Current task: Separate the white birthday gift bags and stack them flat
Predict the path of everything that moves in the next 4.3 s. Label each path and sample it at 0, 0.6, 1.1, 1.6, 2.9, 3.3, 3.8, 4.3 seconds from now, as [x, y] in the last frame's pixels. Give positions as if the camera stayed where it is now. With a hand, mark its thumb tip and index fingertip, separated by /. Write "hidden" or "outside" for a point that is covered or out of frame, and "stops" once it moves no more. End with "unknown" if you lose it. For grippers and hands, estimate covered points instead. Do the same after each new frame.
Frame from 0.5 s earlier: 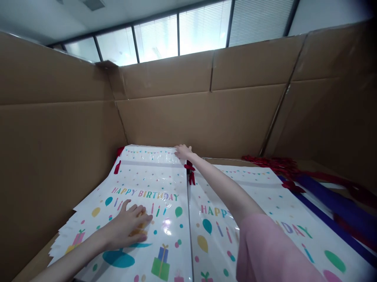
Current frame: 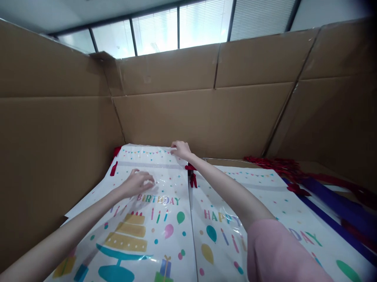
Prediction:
white birthday gift bag: [141, 202] [147, 200] [145, 201] [143, 203] hidden hidden [295, 254] [266, 232]
left hand: [153, 184]/[153, 184] [152, 153]/[153, 154] [145, 154]/[145, 153] [120, 149]/[118, 149] unknown
right hand: [173, 152]/[173, 149] [173, 151]/[172, 153] [173, 153]/[173, 153] [179, 150]/[181, 148] unknown

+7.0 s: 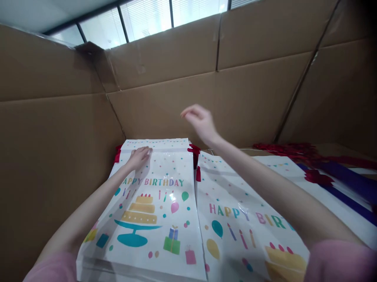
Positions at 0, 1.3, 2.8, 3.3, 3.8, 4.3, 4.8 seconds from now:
white birthday gift bag: [148, 188] [151, 198] [188, 155] outside [320, 230] [268, 232] [265, 228]
left hand: [148, 155]/[152, 150] [142, 149]/[143, 150] unknown

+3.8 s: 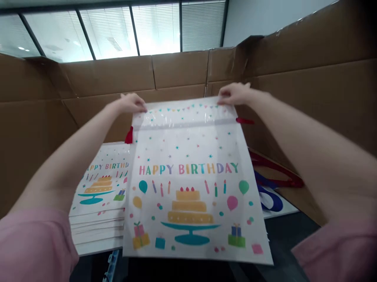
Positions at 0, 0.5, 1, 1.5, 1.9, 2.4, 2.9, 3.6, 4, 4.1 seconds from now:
white birthday gift bag: [188, 172] [188, 188] [186, 186] [181, 186] [181, 183] [182, 188] [184, 190] [185, 186] stops
left hand: [147, 111]/[144, 110] [161, 151]/[157, 152] [160, 149]/[158, 150] [158, 150]/[157, 149] [159, 151]/[160, 148] [129, 220]/[133, 208] [135, 258]/[135, 218] [143, 246]/[147, 213] [144, 243]/[152, 214] [144, 244]/[151, 213]
right hand: [219, 104]/[221, 100] [203, 147]/[202, 146] [199, 148]/[201, 147] [199, 148]/[199, 147] [205, 146]/[203, 146] [243, 262]/[234, 204] [242, 240]/[243, 198] [247, 232]/[244, 199] [247, 229]/[241, 195] [247, 230]/[241, 195]

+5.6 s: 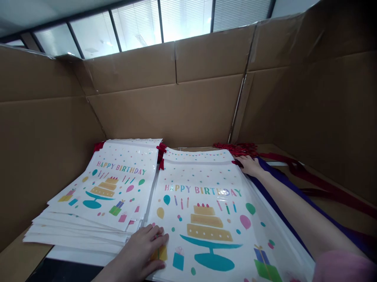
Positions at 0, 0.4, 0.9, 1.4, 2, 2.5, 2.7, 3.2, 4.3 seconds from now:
white birthday gift bag: [117, 174] [117, 174] [117, 174] [117, 174] [117, 174] [114, 185] [114, 185] [114, 186] [91, 161]
left hand: [165, 266]/[171, 242] [163, 261]/[171, 242] [165, 262]/[172, 244] [120, 206]/[124, 194] [111, 229]/[120, 214] [113, 224]/[119, 216] [113, 223]/[117, 218] [117, 151]/[124, 143] [35, 107]/[30, 108]
right hand: [241, 166]/[234, 158] [248, 161]/[244, 156] [240, 158]/[236, 153] [167, 153]/[164, 152] [148, 145]/[149, 143] [143, 144]/[140, 145] [141, 148]/[138, 150] [138, 153]/[138, 155] [133, 109]/[135, 106]

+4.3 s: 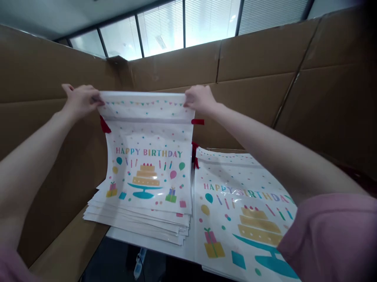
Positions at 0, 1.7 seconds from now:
white birthday gift bag: [148, 153] outside
right hand: [186, 105]/[188, 102] outside

